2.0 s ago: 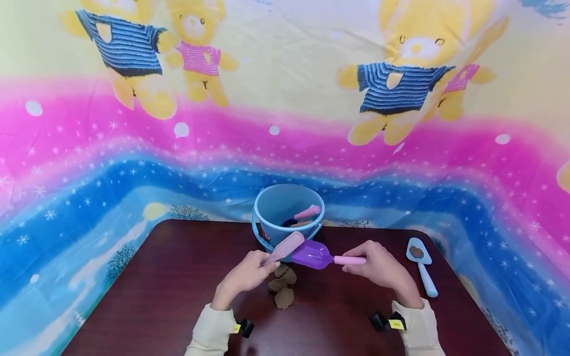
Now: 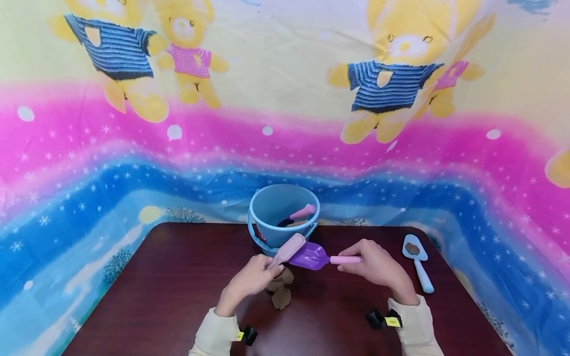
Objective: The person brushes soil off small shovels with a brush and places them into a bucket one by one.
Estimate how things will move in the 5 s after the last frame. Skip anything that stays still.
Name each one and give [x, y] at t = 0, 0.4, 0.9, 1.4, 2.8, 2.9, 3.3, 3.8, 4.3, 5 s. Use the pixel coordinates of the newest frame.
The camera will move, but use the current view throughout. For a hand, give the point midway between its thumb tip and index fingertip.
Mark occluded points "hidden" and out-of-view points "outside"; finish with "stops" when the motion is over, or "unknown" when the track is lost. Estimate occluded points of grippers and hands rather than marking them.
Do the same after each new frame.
pink brush: [286, 252] [278, 249] [273, 250] [273, 245] [299, 252] [302, 253] [302, 255] [297, 250] [283, 245] [277, 245]
left hand: [281, 275] [274, 270] [270, 270] [271, 267] [293, 277] [294, 278] [297, 279] [291, 275] [279, 270] [273, 269]
right hand: [339, 266] [343, 265] [344, 266] [338, 265] [324, 267] [324, 267] [325, 264] [332, 262] [339, 259] [334, 263]

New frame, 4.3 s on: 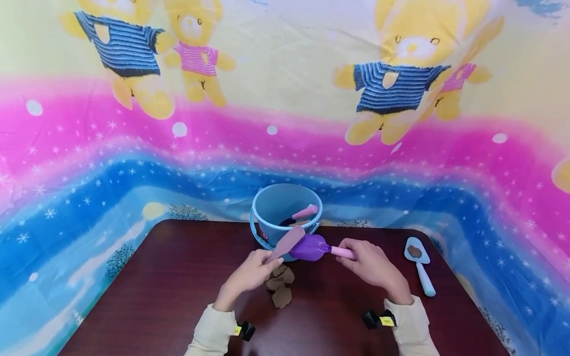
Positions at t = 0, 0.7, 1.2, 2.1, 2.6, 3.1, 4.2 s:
pink brush: [285, 244] [279, 244] [297, 249] [295, 248] [284, 246] [281, 241] [297, 245]
left hand: [280, 269] [275, 267] [291, 273] [291, 273] [278, 269] [277, 264] [294, 270]

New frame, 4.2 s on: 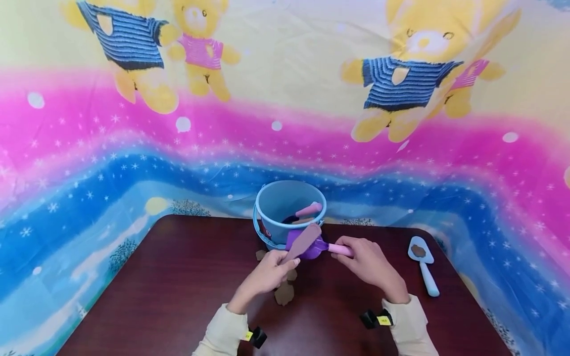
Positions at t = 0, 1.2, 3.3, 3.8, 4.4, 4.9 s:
pink brush: [301, 243] [279, 236] [303, 259] [303, 258] stops
purple shovel with pink handle: [322, 245] [343, 220] [294, 211] [300, 207] stops
left hand: [298, 268] [277, 260] [293, 280] [290, 278] stops
right hand: [335, 256] [356, 234] [298, 211] unknown

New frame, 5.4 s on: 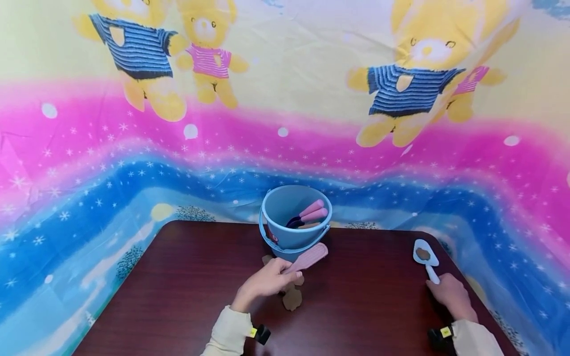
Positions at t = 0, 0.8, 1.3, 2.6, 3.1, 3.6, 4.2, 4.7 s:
pink brush: [305, 260] [304, 259] [304, 257] [307, 260] [311, 262] [311, 265] [295, 259] [291, 255]
light blue shovel: [428, 265] [423, 262] [396, 262] [324, 268] [324, 263] [329, 265] stops
brown soil clump: [423, 254] [414, 252] [385, 254] [313, 268] [303, 258] [308, 260] [313, 263] [307, 265]
left hand: [296, 281] [295, 280] [295, 279] [300, 282] [303, 284] [302, 286] [288, 280] [286, 275]
right hand: [437, 288] [437, 278] [413, 277] [344, 278] [338, 272] [344, 275] stops

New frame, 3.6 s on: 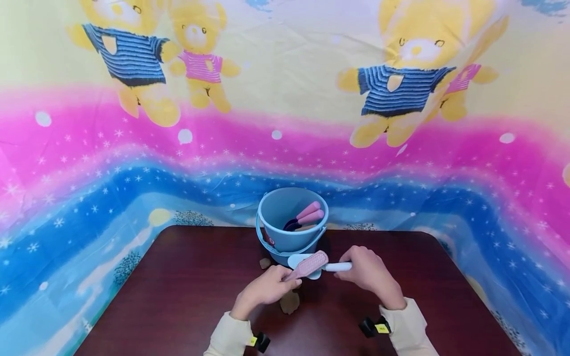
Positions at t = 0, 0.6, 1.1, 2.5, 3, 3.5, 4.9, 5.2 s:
pink brush: [306, 267] [291, 261] [286, 258] [294, 258] [299, 256] [314, 263] [294, 253] [305, 259]
light blue shovel: [322, 267] [327, 269] [323, 269] [330, 266] [326, 262] [327, 263] [338, 259] [333, 261]
left hand: [298, 288] [283, 282] [282, 278] [288, 279] [292, 280] [308, 286] [288, 276] [300, 282]
right hand: [340, 277] [347, 279] [343, 279] [349, 275] [346, 273] [344, 273] [357, 269] [352, 271]

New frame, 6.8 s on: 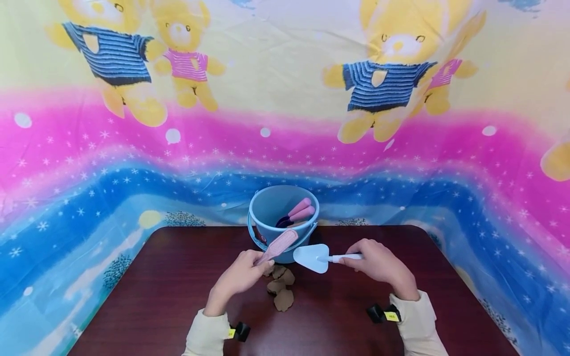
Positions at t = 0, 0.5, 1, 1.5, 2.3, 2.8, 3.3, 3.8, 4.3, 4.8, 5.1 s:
pink brush: [277, 247] [277, 245] [278, 243] [294, 247] [300, 253] [291, 248] [285, 246] [300, 249] [310, 255] [304, 254] [301, 252]
light blue shovel: [327, 258] [319, 258] [313, 261] [313, 256] [318, 254] [324, 252] [330, 250] [321, 254] stops
left hand: [274, 269] [273, 268] [273, 268] [290, 270] [296, 276] [288, 272] [282, 269] [296, 274] [307, 280] [301, 277] [299, 276]
right hand: [345, 265] [340, 266] [332, 269] [329, 268] [334, 269] [341, 267] [346, 266] [337, 270] stops

